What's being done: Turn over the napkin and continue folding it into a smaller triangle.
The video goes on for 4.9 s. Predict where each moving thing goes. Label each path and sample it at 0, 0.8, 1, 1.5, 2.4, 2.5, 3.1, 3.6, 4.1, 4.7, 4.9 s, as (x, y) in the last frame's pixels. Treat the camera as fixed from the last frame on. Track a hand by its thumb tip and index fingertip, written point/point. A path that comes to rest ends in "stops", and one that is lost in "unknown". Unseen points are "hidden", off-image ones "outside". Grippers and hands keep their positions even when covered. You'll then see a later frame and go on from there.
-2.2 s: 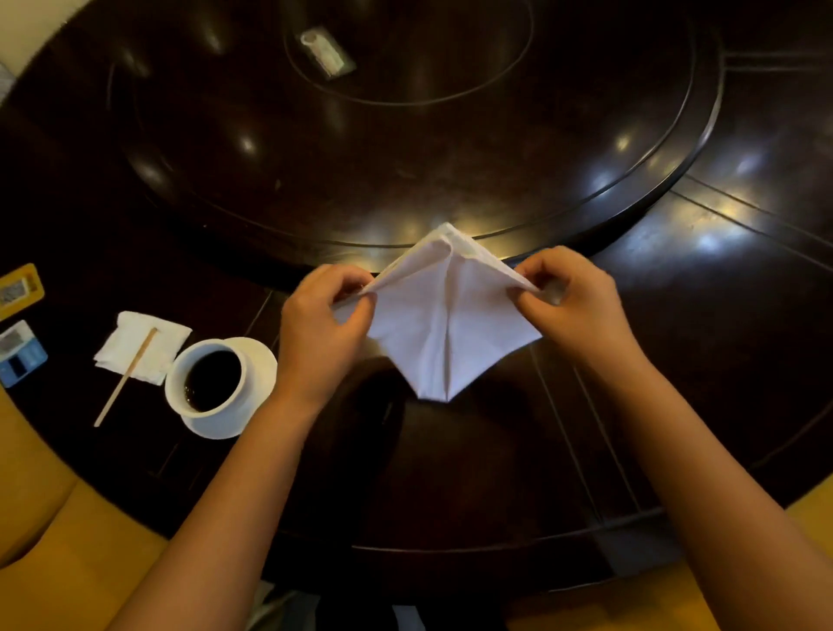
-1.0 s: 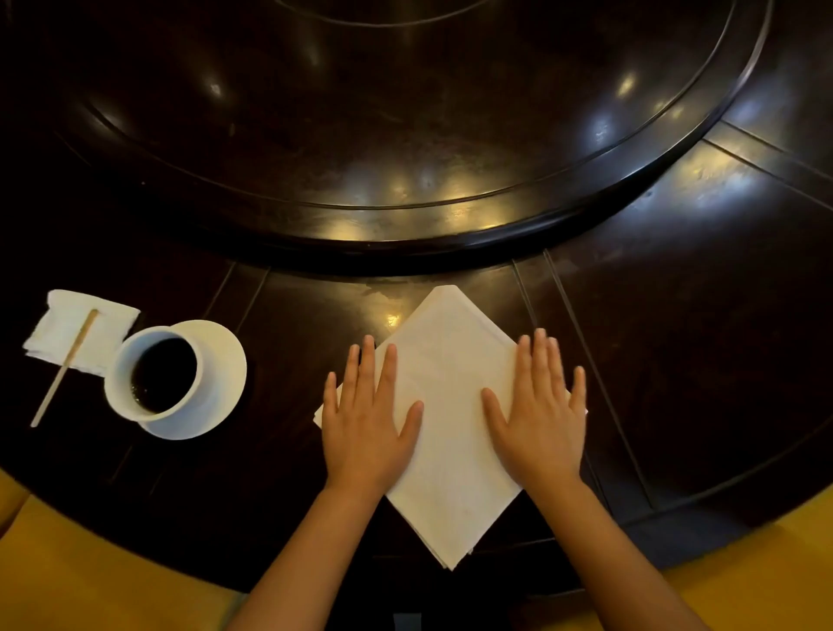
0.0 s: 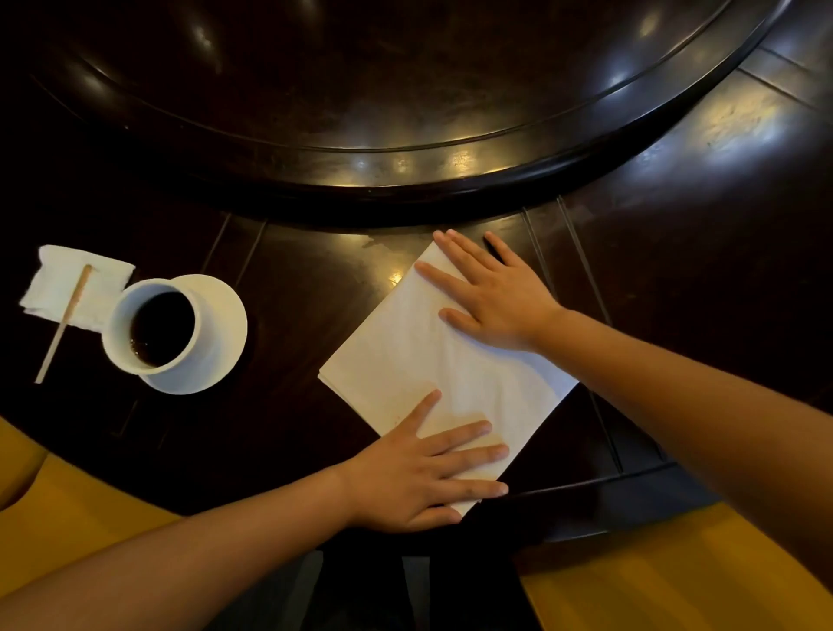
white cloth napkin: (448, 370) (454, 369) (454, 367) (453, 371) (456, 321) (456, 322) (456, 317) (461, 322) (460, 320) (444, 319) (440, 322)
left hand: (462, 505)/(502, 466) (419, 481)/(437, 420) (421, 468)/(435, 419) (382, 425)/(385, 416) (386, 311)/(386, 312) (387, 312)/(386, 312) (408, 312)/(397, 262) (459, 317)/(462, 270) (442, 300)/(433, 244) (402, 368)/(381, 310) (391, 414)/(364, 363)
right hand: (438, 304)/(423, 253) (509, 475)/(483, 422) (497, 451)/(489, 427) (516, 434)/(511, 424) (512, 305)/(519, 304) (510, 305)/(519, 302) (513, 290)/(534, 265) (484, 335)/(502, 287) (479, 311)/(495, 256) (431, 312)/(427, 260) (426, 316)/(414, 267)

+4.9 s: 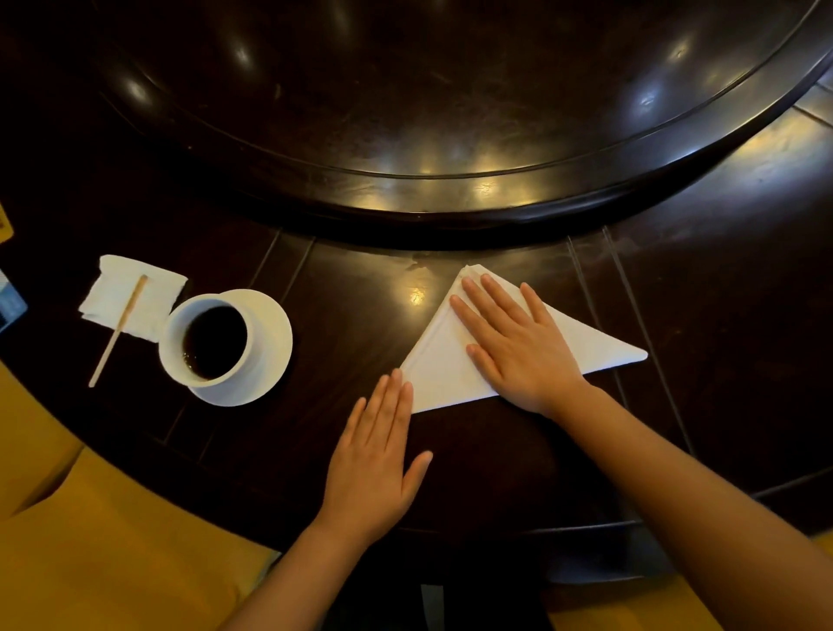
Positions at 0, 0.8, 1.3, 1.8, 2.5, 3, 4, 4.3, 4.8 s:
white cloth napkin: (482, 349) (507, 343) (512, 339) (477, 358) (477, 363) (468, 369) (475, 371) (471, 360) (430, 371)
left hand: (430, 439)/(402, 385) (507, 350)/(483, 282) (516, 337)/(477, 280) (421, 234)/(455, 269) (462, 291)/(470, 262) (469, 292)/(461, 245) (449, 438)/(442, 387) (491, 459)/(473, 394) (480, 453)/(456, 395)
right hand: (467, 342)/(457, 292) (592, 350)/(609, 334) (562, 338)/(565, 336) (515, 367)/(515, 364) (433, 441)/(443, 436) (474, 399)/(499, 338) (496, 405)/(520, 351) (504, 380)/(497, 329) (462, 382)/(437, 337)

